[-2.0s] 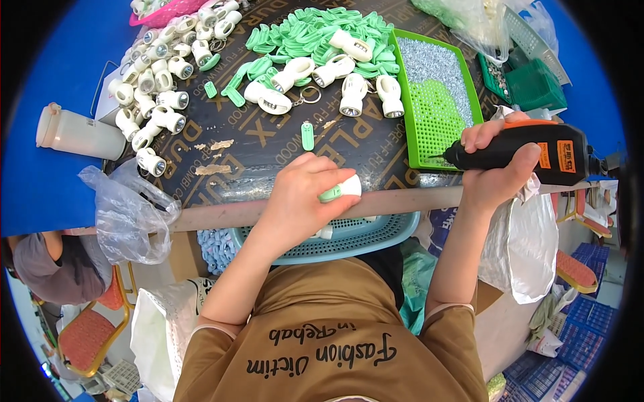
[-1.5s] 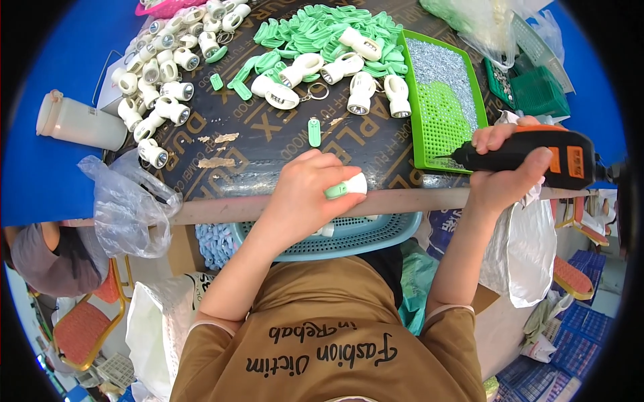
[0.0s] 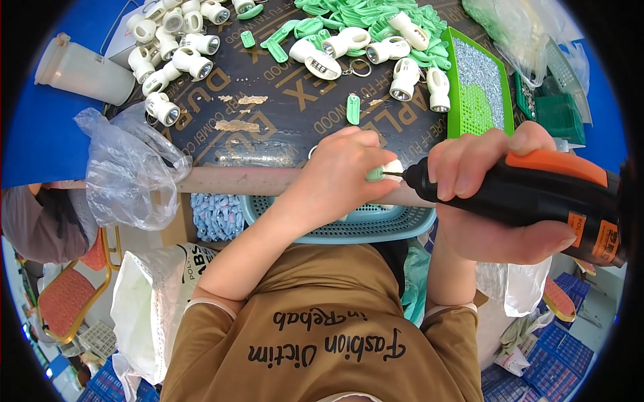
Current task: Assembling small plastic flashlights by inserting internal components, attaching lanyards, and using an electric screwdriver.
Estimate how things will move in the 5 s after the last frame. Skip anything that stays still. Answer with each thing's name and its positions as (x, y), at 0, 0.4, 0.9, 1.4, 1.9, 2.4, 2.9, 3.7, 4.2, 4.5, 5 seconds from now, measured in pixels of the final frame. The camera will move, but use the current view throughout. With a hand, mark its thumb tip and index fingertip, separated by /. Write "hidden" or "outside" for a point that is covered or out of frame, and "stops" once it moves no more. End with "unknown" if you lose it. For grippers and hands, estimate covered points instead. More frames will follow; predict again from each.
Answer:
black and orange electric screwdriver: (523, 196) (520, 200) (524, 204) (521, 208) (519, 206) (514, 199) (504, 187) (526, 115) (542, 160) stops
white keychain flashlight: (382, 172) (382, 171) (384, 172) (384, 172) (384, 172) (385, 170) (385, 173) (385, 172) (403, 208) (401, 206) (400, 191)
left hand: (388, 186)/(387, 164) (388, 185)/(386, 163) (383, 185)/(395, 151) (388, 187)/(382, 164) (389, 185)/(382, 163) (391, 184)/(383, 164) (384, 178)/(390, 158) (408, 209)/(397, 123) (414, 251)/(396, 159) (382, 225)/(390, 187) (399, 212)/(395, 170)
right hand: (564, 279)/(514, 141) (557, 290)/(509, 139) (565, 297)/(536, 147) (563, 295)/(533, 146) (557, 296)/(524, 144) (556, 286)/(514, 152) (570, 254)/(512, 144) (555, 147)/(549, 125) (440, 229)/(420, 179) (433, 222)/(418, 182) (445, 196)/(418, 163)

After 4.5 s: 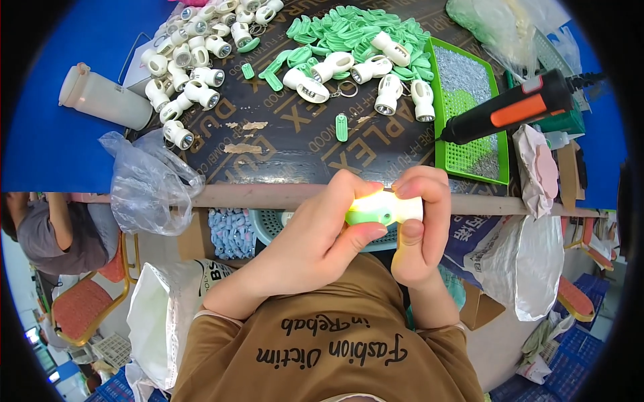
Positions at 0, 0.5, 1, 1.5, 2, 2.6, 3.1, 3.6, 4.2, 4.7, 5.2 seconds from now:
white keychain flashlight: (383, 209) (383, 196) (386, 212) (387, 220) (388, 216) (377, 222) (362, 218) (359, 219) (360, 222) (354, 222) (340, 238)
left hand: (369, 229)/(374, 194) (384, 216)/(378, 178) (353, 182)/(400, 210) (376, 219)/(404, 220) (378, 230)/(404, 211) (369, 243)/(391, 198) (354, 237)/(373, 213) (349, 231)/(370, 206) (343, 234)/(371, 203) (337, 238)/(369, 202) (345, 252)/(345, 226)
right hand: (409, 220)/(398, 186) (421, 196)/(400, 170) (438, 209)/(379, 169) (422, 225)/(386, 197) (421, 219)/(392, 149) (396, 251)/(387, 146) (388, 188)/(392, 152) (379, 189)/(380, 163) (377, 188)/(376, 166) (376, 190)/(374, 170) (379, 165)/(366, 148)

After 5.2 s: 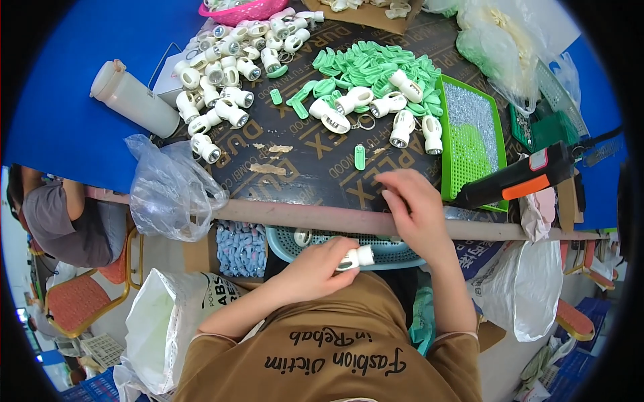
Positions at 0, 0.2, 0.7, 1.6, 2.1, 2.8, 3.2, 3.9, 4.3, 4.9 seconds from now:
black and orange electric screwdriver: (517, 179) (517, 179) (517, 179) (517, 179) (517, 179) (517, 179) (517, 179) (536, 215) (552, 203) (539, 186)
white keychain flashlight: (352, 258) (349, 243) (341, 241) (341, 241) (341, 241) (341, 241) hidden hidden hidden hidden
white keychain flashlight: (330, 117) (330, 117) (332, 115) (348, 195) (375, 202) (373, 203) (378, 205) stops
green plastic battery cover: (359, 157) (371, 167) (399, 193) (405, 222) (382, 201) (368, 202) (371, 206) stops
left hand: (355, 272)/(357, 249) (353, 258)/(356, 230) (334, 129)/(351, 117) (345, 205)/(352, 175) (377, 222)/(374, 193) (375, 220)/(374, 195) (372, 223)/(375, 196) (381, 221)/(386, 196) (373, 226)/(375, 209) (370, 222)/(367, 211)
right hand: (392, 193)/(381, 177) (373, 176)/(356, 160) (395, 202)/(400, 176) (413, 229)/(411, 214) (395, 209)/(396, 197) (389, 212)/(375, 199) (492, 232)/(500, 224) (525, 238)/(538, 182) (586, 252)/(562, 159) (554, 203)/(537, 152)

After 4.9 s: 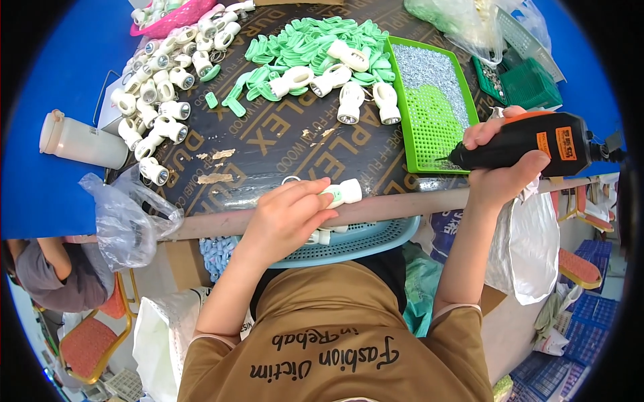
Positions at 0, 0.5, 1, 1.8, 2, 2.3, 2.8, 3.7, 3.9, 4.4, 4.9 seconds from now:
black and orange electric screwdriver: (521, 144) (519, 146) (522, 145) (427, 147) (423, 141) (427, 144) (428, 159) (472, 93) (481, 110) stops
white keychain flashlight: (339, 193) (340, 194) (336, 194) (339, 194) (339, 193) (340, 193) (337, 195) (348, 209) (356, 226) (365, 235) (345, 217)
green plastic battery cover: (333, 195) (332, 195) (332, 195) (336, 195) (337, 194) (338, 194) (337, 193) (342, 216) (349, 234) (360, 240) (346, 228)
left hand: (332, 212)/(326, 202) (332, 212)/(325, 203) (333, 212)/(323, 203) (337, 212)/(329, 200) (337, 211)/(330, 200) (338, 211)/(331, 201) (338, 210)/(329, 201) (342, 227)/(335, 216) (349, 247)/(336, 239) (359, 242)/(364, 206) (313, 193)/(359, 210)
right hand: (543, 162)/(512, 103) (540, 162)/(509, 108) (561, 165)/(512, 101) (549, 217)/(388, 79) (547, 209)/(381, 79) (560, 225)/(389, 78) (534, 244)/(399, 127) (494, 122)/(500, 101) (401, 241)/(372, 183) (394, 242)/(371, 210) (380, 217)/(341, 170)

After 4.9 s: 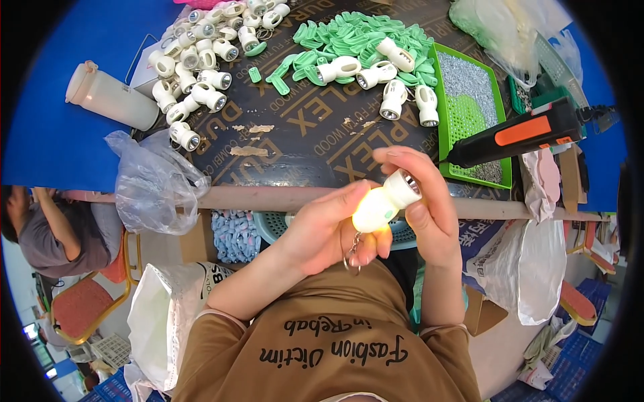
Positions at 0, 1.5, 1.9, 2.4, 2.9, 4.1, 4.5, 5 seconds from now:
white keychain flashlight: (385, 202) (375, 220) (360, 213) (358, 235) (344, 225) stops
white keychain flashlight: (392, 99) (392, 99) (392, 99) (392, 99) (356, 156) (355, 174) (356, 180) (348, 182)
green plastic battery cover: hidden hidden hidden hidden hidden (410, 162) (379, 184) (345, 182)
left hand: (353, 177)/(392, 201) (372, 236)/(393, 204) (351, 228)/(377, 209) (360, 255)/(365, 221) (348, 183)/(338, 109) (354, 189)/(358, 159) (352, 195)/(353, 166) (354, 196)/(349, 170)
right hand: (418, 207)/(384, 159) (392, 242)/(385, 148) (396, 186)/(395, 156) (393, 128)/(395, 103) (382, 173)/(375, 144) (417, 169)/(423, 165) (395, 189)/(396, 175) (364, 190)/(351, 180)

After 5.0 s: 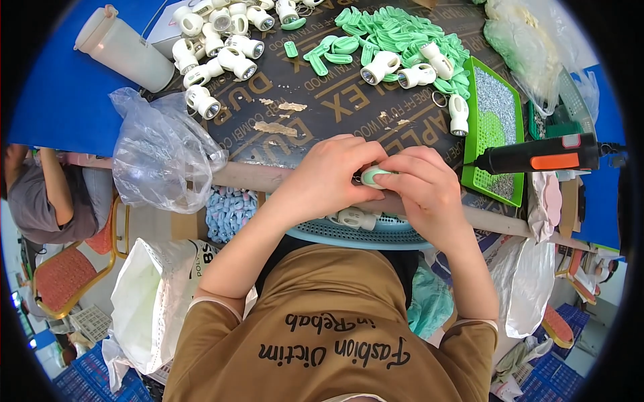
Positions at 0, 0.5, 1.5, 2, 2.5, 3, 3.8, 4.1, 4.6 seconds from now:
black and orange electric screwdriver: (539, 156) (539, 156) (582, 202) (565, 194) (562, 194) (561, 204) (530, 170) (528, 174) (506, 177)
white keychain flashlight: (382, 178) (391, 180) (401, 183) (403, 181) (403, 180) (404, 181) (402, 181) stops
green plastic battery cover: (374, 177) (380, 181) (376, 183) (377, 181) (380, 178) (388, 181) stops
left hand: (380, 192)/(379, 165) (381, 200)/(382, 171) (384, 199)/(390, 174) (386, 195)/(391, 172) (382, 197)/(372, 182) (385, 198)/(382, 185) (388, 199)/(382, 188) stops
right hand: (392, 188)/(384, 177) (488, 196)/(494, 190) (582, 204)/(583, 166) (563, 185)/(557, 164) (564, 189)/(553, 164) (596, 293)/(579, 156) (575, 257)/(509, 116) (572, 255)/(496, 118) (561, 259)/(494, 133)

